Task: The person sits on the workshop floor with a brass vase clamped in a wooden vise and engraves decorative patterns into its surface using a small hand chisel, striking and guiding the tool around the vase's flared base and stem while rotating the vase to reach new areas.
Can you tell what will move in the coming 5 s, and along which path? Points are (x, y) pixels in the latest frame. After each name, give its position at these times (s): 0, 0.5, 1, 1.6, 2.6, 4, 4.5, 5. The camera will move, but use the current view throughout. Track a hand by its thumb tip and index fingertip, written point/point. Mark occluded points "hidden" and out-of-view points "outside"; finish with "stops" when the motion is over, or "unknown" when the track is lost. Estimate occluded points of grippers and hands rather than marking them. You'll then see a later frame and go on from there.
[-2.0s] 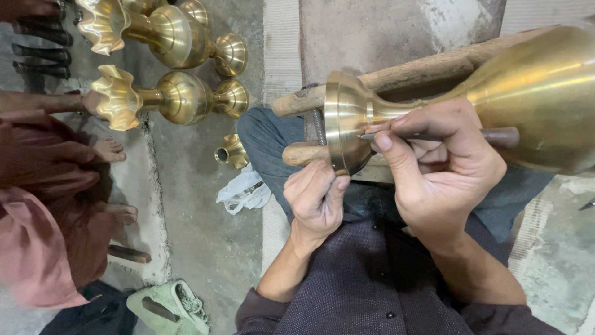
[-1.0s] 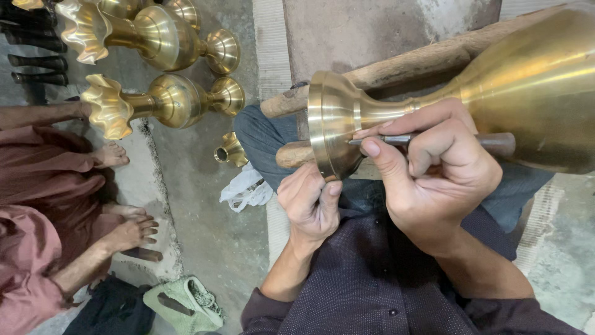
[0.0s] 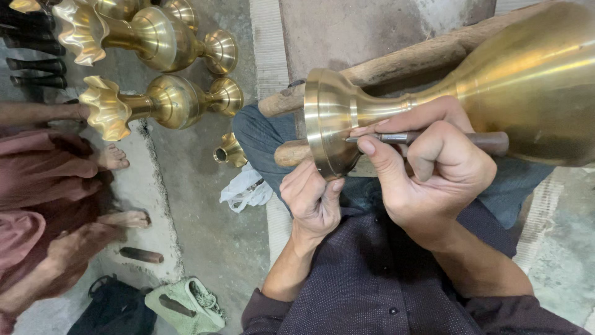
left hand: (345, 173)/(335, 174) (337, 170)/(330, 178) (342, 169)/(335, 170) (337, 170)/(335, 161) (338, 171)/(336, 158) (341, 163)/(332, 174) (347, 168)/(339, 155) (344, 164)/(339, 163)

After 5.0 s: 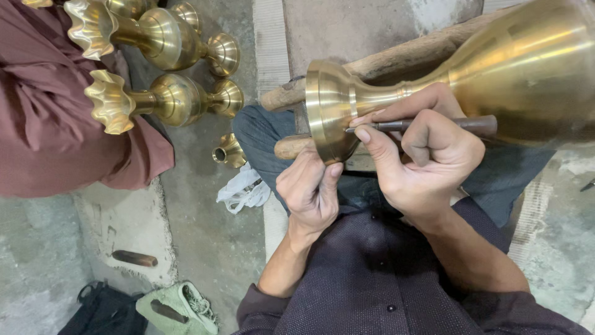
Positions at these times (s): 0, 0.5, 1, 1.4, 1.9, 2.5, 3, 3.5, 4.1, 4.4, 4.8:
left hand: (342, 157)/(337, 157) (339, 159)/(334, 147) (338, 157)/(334, 154) (333, 150)/(322, 165) (337, 158)/(330, 162) (342, 159)/(336, 146) (330, 151)/(324, 162) (345, 158)/(337, 151) (329, 150)/(324, 159) (337, 165)/(332, 145) (341, 158)/(335, 157)

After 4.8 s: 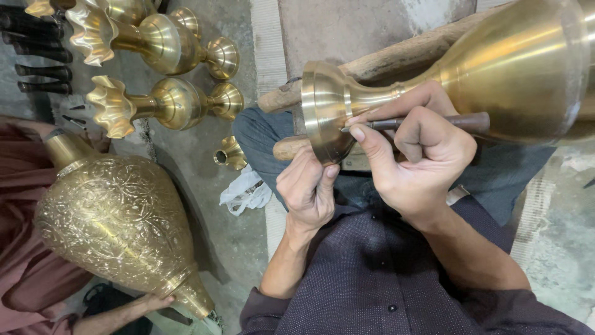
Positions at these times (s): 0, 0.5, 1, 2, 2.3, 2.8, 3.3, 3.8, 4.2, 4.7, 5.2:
large plain brass vase: (470, 76) (468, 76) (468, 76) (468, 76) (466, 76) (464, 76) (464, 78) (477, 86) (466, 95) (472, 88) (472, 88)
wooden-handled engraving chisel: (415, 124) (415, 122) (415, 123) (412, 118) (416, 123) (417, 123) (416, 123) (486, 173) (506, 187) (503, 180) (466, 176)
left hand: (339, 159)/(333, 158) (327, 152)/(324, 162) (340, 158)/(335, 148) (329, 161)/(325, 152) (340, 160)/(335, 161) (333, 155)/(329, 162) (328, 141)/(322, 160) (326, 139)/(317, 140) (346, 140)/(300, 100) (386, 154)/(375, 143) (447, 271)/(449, 248)
right hand: (355, 124)/(412, 165) (356, 124)/(411, 161) (355, 124)/(411, 167) (355, 117)/(405, 153) (358, 124)/(411, 163) (355, 122)/(412, 165) (355, 121)/(409, 161) (420, 168)/(465, 205) (456, 179)/(488, 214) (454, 175)/(485, 206) (420, 187)/(433, 190)

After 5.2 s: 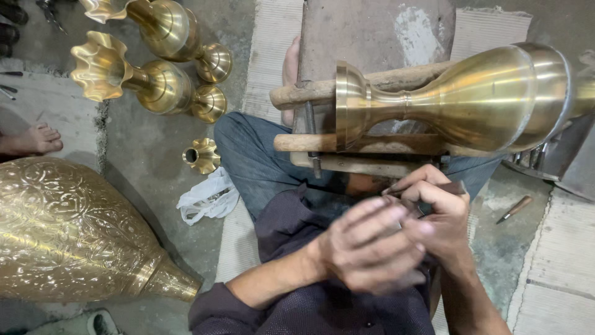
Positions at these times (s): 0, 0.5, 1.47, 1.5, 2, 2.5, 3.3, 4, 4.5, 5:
large plain brass vase: (465, 102) (465, 102) (477, 93) (476, 93) (468, 89) (466, 88) (469, 93) stops
wooden-handled engraving chisel: (430, 192) (446, 128) (439, 114) (439, 115) (441, 128) (440, 124) stops
left hand: (415, 269)/(421, 244) (481, 327)/(498, 313) (352, 153)/(344, 150) (352, 155)/(345, 153) (353, 164)/(346, 158) (357, 165)/(346, 150) (357, 160)/(346, 151) (354, 159)/(344, 154) (352, 156)/(344, 155) (350, 158)/(341, 159)
right hand: (390, 200)/(403, 201) (405, 122)/(425, 145) (392, 102)/(416, 100) (391, 104)/(416, 101) (388, 116)/(421, 118) (387, 114)/(419, 119) (387, 116)/(417, 131) (384, 106)/(414, 130) (385, 105)/(414, 122) (384, 108)/(414, 131)

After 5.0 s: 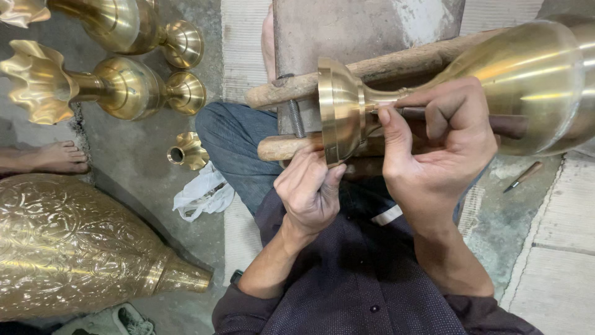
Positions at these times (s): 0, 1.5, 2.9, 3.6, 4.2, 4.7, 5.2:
left hand: (346, 159)/(336, 159) (344, 156)/(331, 152) (342, 162)/(329, 161) (338, 161)/(329, 156) (332, 145)/(325, 156) (343, 158)/(332, 159) (336, 138)/(325, 151)

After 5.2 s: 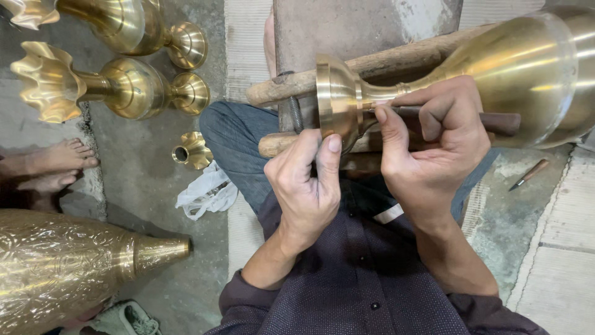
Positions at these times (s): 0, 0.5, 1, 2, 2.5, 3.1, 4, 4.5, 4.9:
wooden-handled engraving chisel: (443, 116) (441, 117) (441, 119) (440, 117) (439, 119) (438, 126) (464, 134) (449, 111) (453, 114)
left hand: (336, 135)/(325, 148) (345, 156)/(331, 153) (338, 141)/(322, 157) (336, 139)/(321, 154) (338, 149)/(319, 166) (331, 130)/(316, 156) (338, 150)/(327, 155) (344, 153)/(331, 159) (347, 155)/(336, 158)
right hand: (375, 100)/(417, 129) (377, 101)/(416, 136) (376, 104)/(419, 140) (374, 103)/(415, 135) (374, 102)/(412, 140) (382, 109)/(417, 147) (408, 118)/(431, 144) (389, 99)/(411, 119) (388, 100)/(413, 122)

